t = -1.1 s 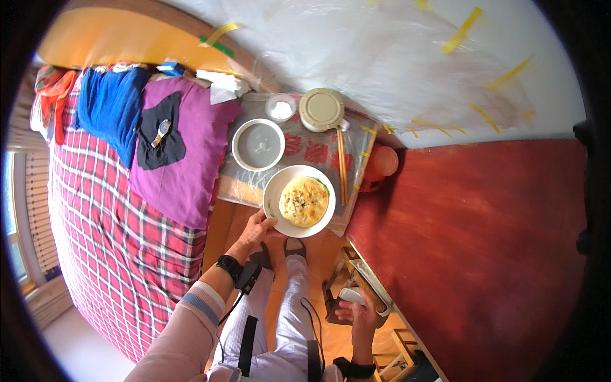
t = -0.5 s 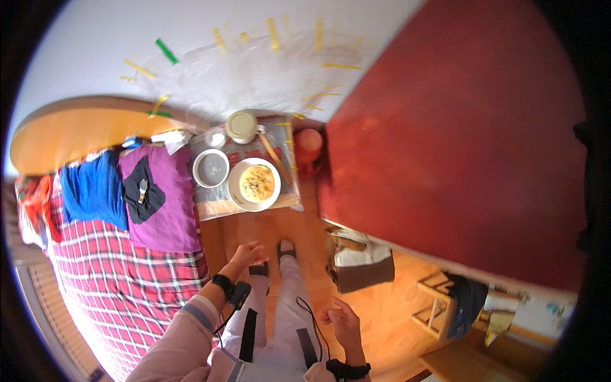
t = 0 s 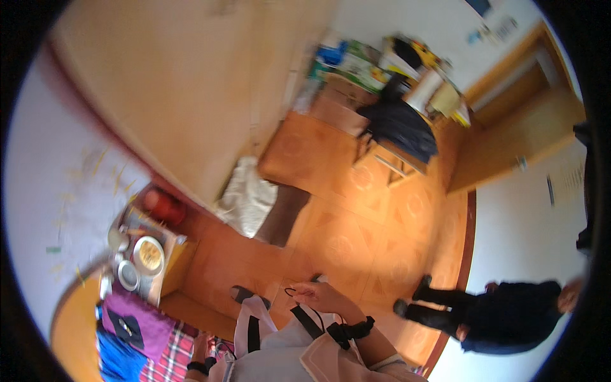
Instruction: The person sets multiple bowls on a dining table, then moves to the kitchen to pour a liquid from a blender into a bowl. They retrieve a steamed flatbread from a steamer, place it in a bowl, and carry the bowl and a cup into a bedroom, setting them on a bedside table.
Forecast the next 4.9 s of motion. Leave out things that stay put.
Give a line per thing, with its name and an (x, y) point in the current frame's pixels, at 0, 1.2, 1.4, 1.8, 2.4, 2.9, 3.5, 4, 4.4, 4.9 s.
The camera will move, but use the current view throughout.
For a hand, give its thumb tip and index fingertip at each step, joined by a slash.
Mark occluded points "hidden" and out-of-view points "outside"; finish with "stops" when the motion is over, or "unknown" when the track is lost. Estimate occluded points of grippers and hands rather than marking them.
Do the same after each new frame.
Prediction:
left hand: (209, 332)/(210, 333) (394, 163)/(392, 164) (415, 168)/(411, 170) (451, 150)/(448, 151) (473, 141)/(472, 143) (460, 117)/(458, 118) (458, 110)/(456, 112) (449, 117)/(448, 120) (445, 86)/(443, 88) (437, 94)/(436, 96)
right hand: (299, 298)/(294, 287) (467, 224)/(464, 223) (477, 216)/(473, 216) (491, 193)/(490, 196) (495, 200)/(491, 203) (485, 163)/(481, 165) (484, 144)/(480, 146) (489, 99)/(484, 96) (480, 84)/(476, 81) (458, 64)/(457, 64)

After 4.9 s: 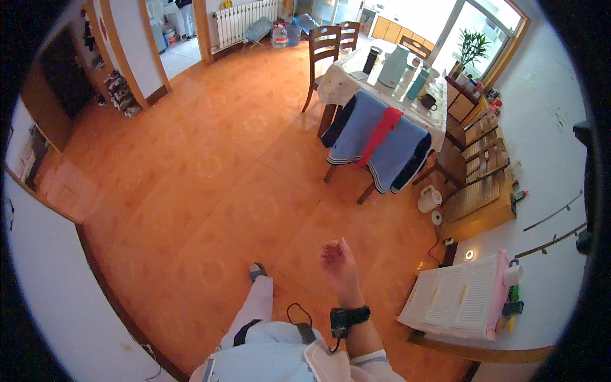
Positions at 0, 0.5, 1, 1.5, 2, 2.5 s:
left hand: (196, 336)/(197, 335) (186, 175)/(187, 175) (191, 168)/(191, 173) (209, 73)/(209, 75) (210, 83)/(208, 85) (244, 59)/(245, 61)
right hand: (344, 241)/(335, 246) (337, 150)/(327, 150) (301, 69)/(294, 70) (290, 46)/(285, 47) (301, 31)/(294, 32) (333, 50)/(326, 49)

